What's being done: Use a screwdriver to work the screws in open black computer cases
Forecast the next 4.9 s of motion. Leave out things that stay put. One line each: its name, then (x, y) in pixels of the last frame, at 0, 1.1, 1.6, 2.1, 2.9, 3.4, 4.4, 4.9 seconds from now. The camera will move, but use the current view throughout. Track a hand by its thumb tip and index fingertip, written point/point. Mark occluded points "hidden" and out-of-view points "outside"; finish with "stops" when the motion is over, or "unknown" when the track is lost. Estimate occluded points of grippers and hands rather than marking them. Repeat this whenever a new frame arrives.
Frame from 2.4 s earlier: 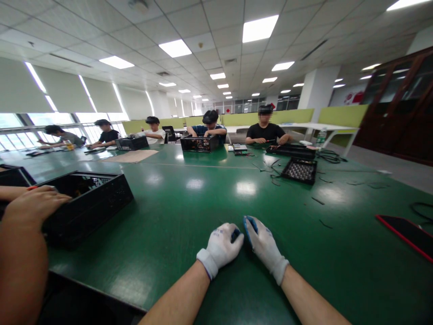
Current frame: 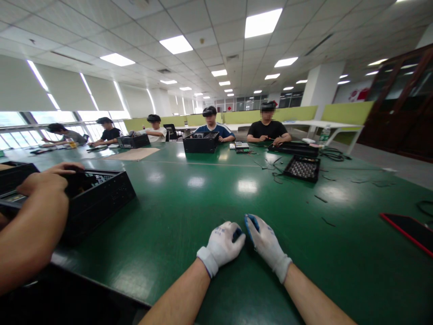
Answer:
black computer case with red card: (201, 143) (199, 164) (200, 163) (206, 183) (233, 249) (229, 263) (237, 258) (237, 258)
black CPU cooler fan: hidden hidden hidden hidden (196, 230) (196, 230) (218, 205) (220, 202)
left hand: (243, 235)/(240, 235) (204, 176)/(204, 167) (204, 167)/(201, 163) (198, 194)/(204, 185) outside outside (199, 280)/(196, 270) (211, 241)/(214, 229)
right hand: (247, 219)/(245, 217) (247, 218)/(245, 217) (247, 220)/(244, 217) (259, 214)/(255, 208) (332, 284)/(321, 245) unknown

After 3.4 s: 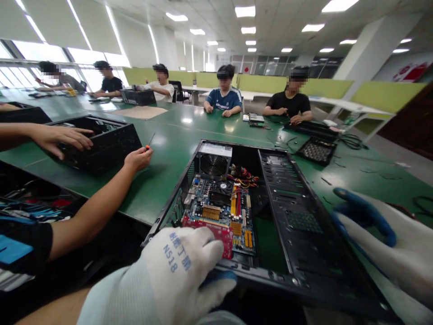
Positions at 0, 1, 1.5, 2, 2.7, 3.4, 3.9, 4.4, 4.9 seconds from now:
black CPU cooler fan: (222, 190) (238, 172) (240, 170) (240, 171) (240, 171) stops
left hand: (221, 275)/(233, 251) (226, 224)/(220, 217) (224, 200)/(226, 192) unknown

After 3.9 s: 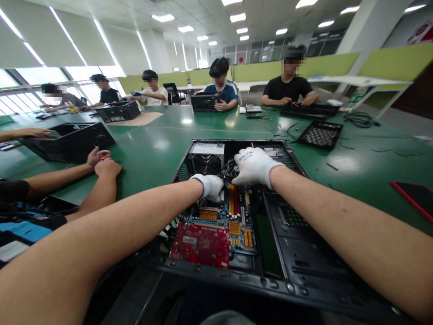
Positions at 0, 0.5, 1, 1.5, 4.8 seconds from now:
left hand: (220, 200)/(223, 191) (217, 202)/(219, 190) (215, 201)/(221, 190) (217, 202)/(221, 189) (189, 224)/(193, 220)
right hand: (233, 180)/(239, 164) (234, 184)/(239, 168) (233, 185)/(238, 168) (234, 185)/(238, 169) (192, 162)/(199, 167)

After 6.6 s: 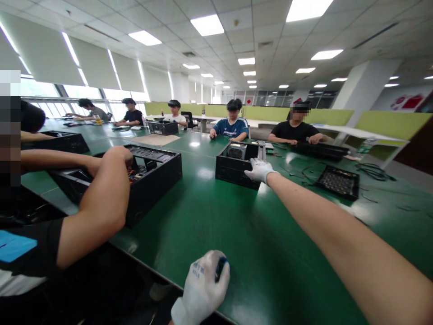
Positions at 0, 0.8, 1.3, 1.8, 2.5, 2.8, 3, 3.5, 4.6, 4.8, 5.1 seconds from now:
black computer case with dark motherboard: (239, 164) (256, 192) (317, 272) (357, 314) (325, 293) (338, 308) (350, 317) (332, 302) (313, 286) stops
black CPU fan with round logo: hidden hidden (279, 255) (279, 255) (279, 255) (279, 255) (279, 255) (268, 252) (308, 251) (319, 253) (344, 256)
left hand: (225, 263)/(225, 259) (224, 261)/(225, 256) (227, 298)/(227, 286) outside/(251, 322) outside outside outside outside outside (275, 317)/(269, 318) (274, 262)/(271, 252)
right hand: (245, 171)/(251, 160) (254, 194)/(263, 193) (318, 314)/(339, 323) outside outside outside (275, 278)/(281, 260) (271, 263)/(264, 255) (288, 247)/(293, 238) (292, 246)/(298, 240) (298, 240)/(297, 237)

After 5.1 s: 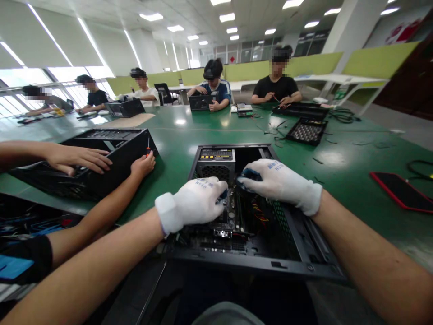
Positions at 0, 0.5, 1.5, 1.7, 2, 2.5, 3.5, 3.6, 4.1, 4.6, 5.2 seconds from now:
black computer case with dark motherboard: (247, 209) (247, 209) (247, 209) (247, 209) (247, 209) (247, 209) (229, 200) (218, 198) (133, 181) (82, 169) (82, 169)
black computer case with green motherboard: (201, 102) (201, 102) (201, 102) (201, 102) (201, 102) (201, 102) (201, 102) (201, 102) (201, 102) (201, 102) (213, 130)
black CPU fan with round logo: (249, 178) (261, 174) (266, 175) (268, 175) (270, 175) (268, 175) (203, 177) (203, 177) hidden hidden hidden
left hand: (221, 200)/(222, 194) (219, 204)/(226, 192) (219, 201)/(223, 196) (218, 200)/(222, 196) (219, 199)/(222, 195) (218, 205)/(221, 200) (206, 206)/(203, 211) (192, 222)/(193, 223) (193, 225)/(195, 217) (185, 209)/(189, 208) (183, 209)/(185, 214)
right hand: (240, 180)/(244, 179) (242, 182)/(245, 178) (241, 186)/(246, 181) (242, 185)/(246, 182) (241, 185)/(247, 183) (242, 186)/(245, 180) (277, 189)/(269, 170) (261, 185)/(254, 166) (156, 164)/(168, 156) (185, 163)/(194, 154) (208, 140)/(212, 126)

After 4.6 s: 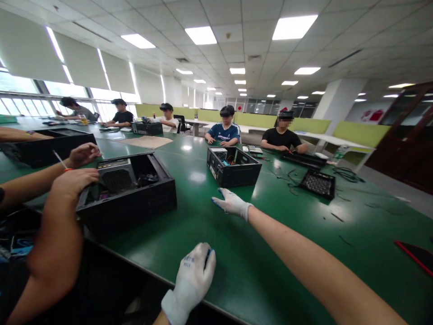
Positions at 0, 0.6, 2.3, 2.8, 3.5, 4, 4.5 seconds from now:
black computer case with green motherboard: (234, 166) (233, 166) (262, 223) (263, 229) (276, 251) (276, 249) (277, 254)
light blue CPU cooler fan: hidden (253, 216) (253, 216) (253, 216) (253, 216) (253, 216) (249, 231)
left hand: (210, 253)/(212, 251) (209, 253)/(209, 260) (196, 257)/(201, 250) (200, 265)/(204, 256) (245, 266)/(245, 260) (277, 302)/(269, 301) (274, 300)/(265, 304)
right hand: (211, 198)/(217, 188) (230, 176)/(233, 164) (273, 252)/(272, 244) (275, 264)/(274, 255) (288, 305)/(286, 294) outside (242, 252)/(248, 244)

